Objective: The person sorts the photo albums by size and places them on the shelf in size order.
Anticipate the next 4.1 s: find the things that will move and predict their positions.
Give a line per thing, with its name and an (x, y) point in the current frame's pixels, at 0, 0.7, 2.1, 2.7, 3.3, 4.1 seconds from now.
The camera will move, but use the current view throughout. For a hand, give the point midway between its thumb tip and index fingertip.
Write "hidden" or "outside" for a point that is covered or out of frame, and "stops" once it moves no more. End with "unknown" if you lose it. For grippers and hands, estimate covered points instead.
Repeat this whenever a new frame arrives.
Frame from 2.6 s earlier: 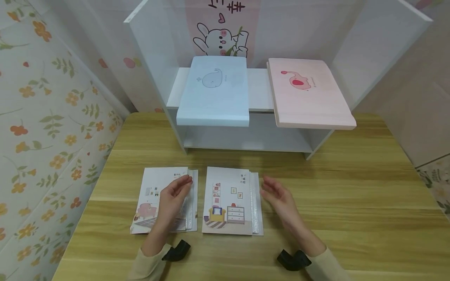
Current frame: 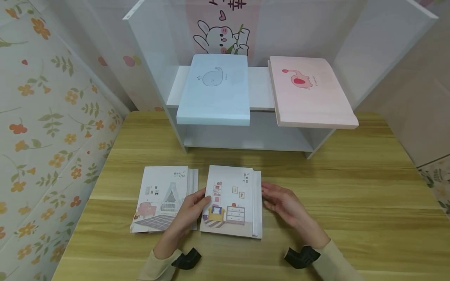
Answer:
stack of small albums with yellow armchair cover: (231, 201) (236, 198) (243, 195) (252, 192) (264, 186) (276, 168)
left hand: (212, 193) (213, 194) (220, 194) (227, 190) (239, 182) (251, 166)
right hand: (265, 188) (261, 194) (272, 192) (280, 190) (291, 189) (304, 173)

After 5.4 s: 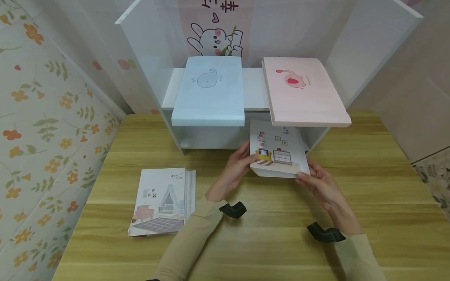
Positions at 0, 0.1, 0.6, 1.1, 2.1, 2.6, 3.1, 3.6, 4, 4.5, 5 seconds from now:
stack of small albums with yellow armchair cover: (278, 147) (278, 145) (278, 138) (279, 130) stops
left hand: (257, 147) (259, 148) (262, 149) (266, 151) (248, 160) (236, 168) (223, 176) (207, 181) (197, 184) (181, 187) (160, 189)
right hand: (304, 166) (303, 165) (300, 164) (301, 157) (293, 166) (282, 176) (265, 188) (247, 197) (239, 200) (223, 201) (201, 206)

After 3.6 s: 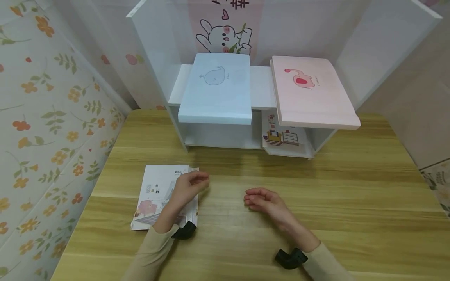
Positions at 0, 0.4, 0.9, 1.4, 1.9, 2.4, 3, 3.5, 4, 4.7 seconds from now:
left hand: (211, 179) (201, 181) (185, 184) (164, 185) (139, 190) (142, 200) (147, 202) stops
right hand: (250, 196) (242, 199) (226, 200) (204, 203) (198, 205) (201, 206) (202, 208) (197, 210) (193, 212) (192, 213)

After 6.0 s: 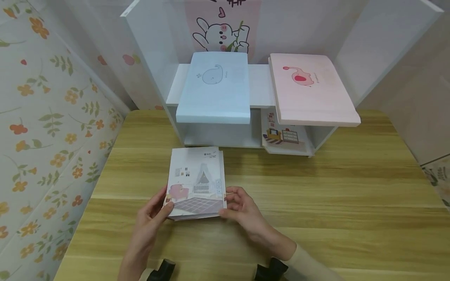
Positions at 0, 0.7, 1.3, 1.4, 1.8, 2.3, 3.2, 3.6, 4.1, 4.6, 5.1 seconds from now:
stack of small albums with tent and pink armchair cover: (196, 182) (212, 174) (220, 165) (220, 164) (221, 159) (221, 151) (223, 138) (222, 133) (222, 130) (222, 129) hidden
left hand: (172, 195) (189, 186) (196, 179) (196, 178) (196, 174) (198, 167) (200, 150) (200, 142) (202, 136) (202, 134) unknown
right hand: (223, 202) (240, 195) (247, 187) (248, 186) (248, 181) (248, 174) (248, 156) (247, 149) stops

